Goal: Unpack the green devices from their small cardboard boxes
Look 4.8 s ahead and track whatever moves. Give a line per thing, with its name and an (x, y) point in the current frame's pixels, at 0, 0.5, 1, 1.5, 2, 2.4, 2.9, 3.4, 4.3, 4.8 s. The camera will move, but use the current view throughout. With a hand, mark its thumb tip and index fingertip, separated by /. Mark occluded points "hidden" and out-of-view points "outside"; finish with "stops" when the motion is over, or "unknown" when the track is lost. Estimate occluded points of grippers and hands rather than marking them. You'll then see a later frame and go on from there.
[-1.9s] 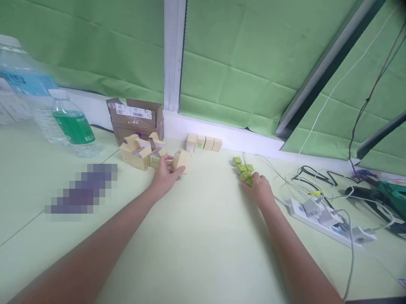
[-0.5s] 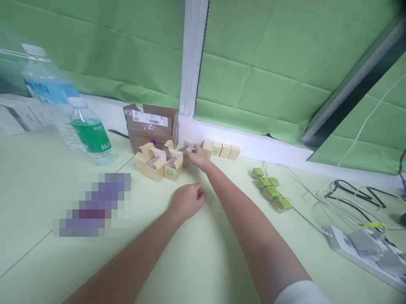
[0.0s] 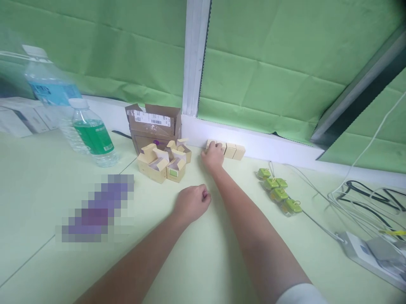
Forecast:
small tan cardboard box: (210, 150) (213, 192) (223, 214) (222, 216) (220, 207) (228, 198) (208, 181) (208, 190) (205, 167) (189, 161)
small green device: hidden hidden hidden hidden hidden hidden (261, 191) (302, 221) stops
left hand: (206, 195)/(204, 201) (213, 200)/(213, 180) (216, 219)/(232, 204) (215, 221)/(229, 214) (212, 217)/(227, 199) (231, 207)/(228, 181) (209, 188)/(201, 172) (205, 197)/(201, 186) (205, 186)/(194, 175) (202, 187)/(199, 179)
right hand: (205, 151)/(209, 147) (216, 195)/(214, 186) (234, 222)/(228, 197) (231, 223)/(225, 198) (242, 204)/(235, 190) (232, 204)/(221, 203) (262, 179)/(259, 179) (301, 225)/(305, 214) (201, 171)/(208, 166) (218, 153)/(222, 144)

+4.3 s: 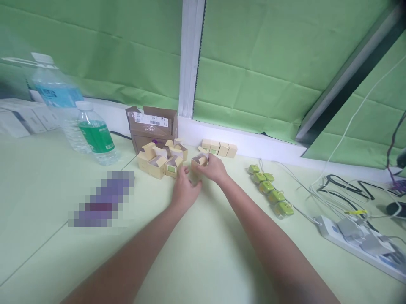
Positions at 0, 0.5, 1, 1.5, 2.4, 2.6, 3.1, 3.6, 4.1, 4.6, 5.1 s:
small tan cardboard box: (199, 164) (184, 158) stops
small tan cardboard box: (232, 151) (232, 151) (230, 151) (214, 184) (213, 205) (211, 207) (210, 208) (211, 205) (211, 189) (212, 188) (212, 184)
left hand: (200, 181)/(190, 171) (197, 182)/(194, 175) (198, 183)/(197, 178) (217, 195)/(211, 176) (220, 208)/(224, 196) (219, 210)/(222, 198) (217, 211)/(220, 199) (220, 209)/(219, 198) (219, 193)/(207, 170) (220, 192)/(207, 165) (222, 184)/(207, 160)
right hand: (195, 168)/(202, 163) (212, 152)/(214, 144) (227, 152)/(230, 146) (211, 173)/(217, 176) (226, 214)/(222, 198) (227, 214)/(223, 199) (225, 216)/(220, 201) (226, 205)/(221, 196) (219, 203)/(216, 202) (222, 203)/(220, 194) (227, 198)/(222, 193)

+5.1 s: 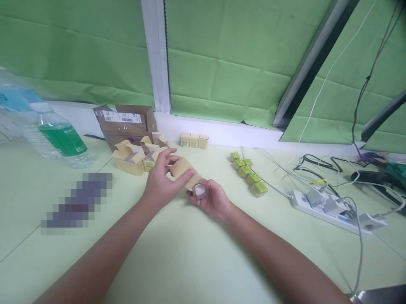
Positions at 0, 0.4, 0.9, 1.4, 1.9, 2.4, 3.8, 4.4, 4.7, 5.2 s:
small tan cardboard box: (185, 173) (175, 167) (182, 173) (181, 170) (184, 156) (162, 141) (160, 136) stops
small tan cardboard box: (185, 139) (185, 139) (185, 139) (185, 139) (185, 139) hidden (184, 144) (180, 150) (183, 164) (192, 178)
small green device: (200, 191) (219, 174) (226, 164) (229, 162) stops
left hand: (192, 172)/(177, 151) (169, 159)/(162, 161) (177, 163)/(171, 165) (174, 162)/(174, 164) (185, 176)/(185, 174) (188, 190)/(190, 193) (189, 189)/(192, 192) (189, 185)/(191, 187) (184, 179)/(179, 162) (186, 184)/(194, 170)
right hand: (201, 185)/(197, 181) (221, 165)/(218, 166) (222, 165)/(224, 163) (186, 168)/(191, 162) (187, 155)/(192, 142) (164, 140)/(168, 128) (179, 146)/(184, 138) (178, 154)/(186, 147) (178, 165)/(189, 165) (190, 186)/(199, 177)

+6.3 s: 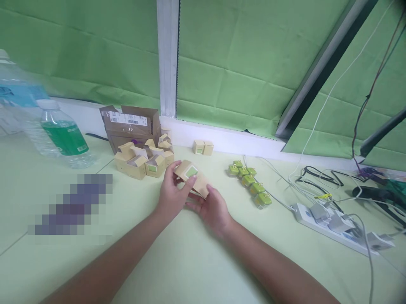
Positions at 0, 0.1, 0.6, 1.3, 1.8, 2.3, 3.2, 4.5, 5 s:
small tan cardboard box: (192, 177) (196, 181) (188, 176) (180, 177) (183, 176) (187, 170) hidden (172, 140) (172, 140)
small tan cardboard box: (199, 147) (199, 147) (199, 147) (199, 147) (199, 147) (199, 147) hidden (197, 184) (207, 199)
small green device: hidden hidden (203, 200) (235, 179) stops
left hand: (195, 178)/(184, 164) (198, 181)/(189, 164) (181, 169)/(177, 161) (176, 167)/(176, 169) (179, 168)/(179, 168) (185, 170)/(182, 168) (184, 175)/(187, 175) (193, 192)/(193, 181) (204, 208)/(208, 195)
right hand: (207, 184)/(198, 182) (212, 182)/(197, 184) (206, 184)/(197, 187) (231, 183)/(233, 175) (215, 178)/(217, 173) (192, 166)/(195, 164) unknown

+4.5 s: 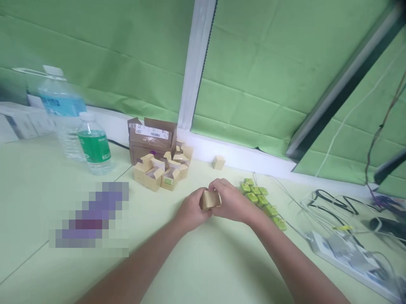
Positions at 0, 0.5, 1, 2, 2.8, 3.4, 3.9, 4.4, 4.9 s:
small tan cardboard box: (211, 199) (224, 219) (221, 218) (213, 202) (200, 190) (208, 199) (224, 198) (193, 161) (189, 156)
small green device: hidden hidden hidden hidden (234, 206) (261, 208) stops
left hand: (209, 209)/(210, 198) (223, 229)/(227, 215) (218, 222)/(226, 208) (218, 197)/(209, 186) (192, 179)/(193, 178) (203, 185)/(203, 190) (215, 194)/(216, 197) (209, 193)/(210, 198) (210, 194)/(211, 200)
right hand: (217, 208)/(211, 196) (234, 230)/(228, 214) (231, 228)/(234, 221) (233, 200)/(221, 208) (231, 208)/(228, 199) (260, 220)/(250, 203) (222, 202)/(228, 193) (194, 168)/(195, 157) (208, 161)/(211, 154)

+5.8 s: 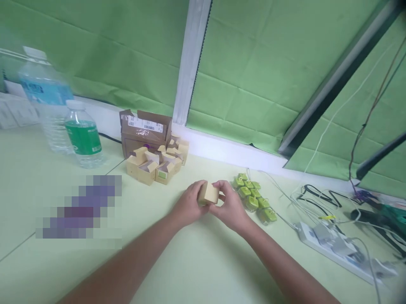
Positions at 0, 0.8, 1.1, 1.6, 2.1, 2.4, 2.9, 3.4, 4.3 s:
small tan cardboard box: (209, 194) (220, 210) (218, 206) (219, 199) (221, 200) (197, 184) (195, 185) (197, 187) (198, 187)
small green device: hidden hidden hidden hidden hidden (229, 212) (230, 210) (238, 211) (263, 214)
left hand: (209, 203)/(207, 183) (218, 217)/(222, 199) (216, 214)/(216, 193) (216, 193)/(210, 184) (221, 194)/(213, 178) (190, 175)/(190, 173) (189, 176)/(189, 175) (191, 177)/(191, 177) (193, 180)/(198, 181)
right hand: (211, 204)/(213, 187) (225, 220)/(232, 220) (225, 217)/(227, 220) (223, 206)/(222, 207) (227, 200)/(214, 204) (229, 198)/(227, 203) (219, 213)/(226, 207) (235, 215)/(230, 204) (232, 219)/(238, 199)

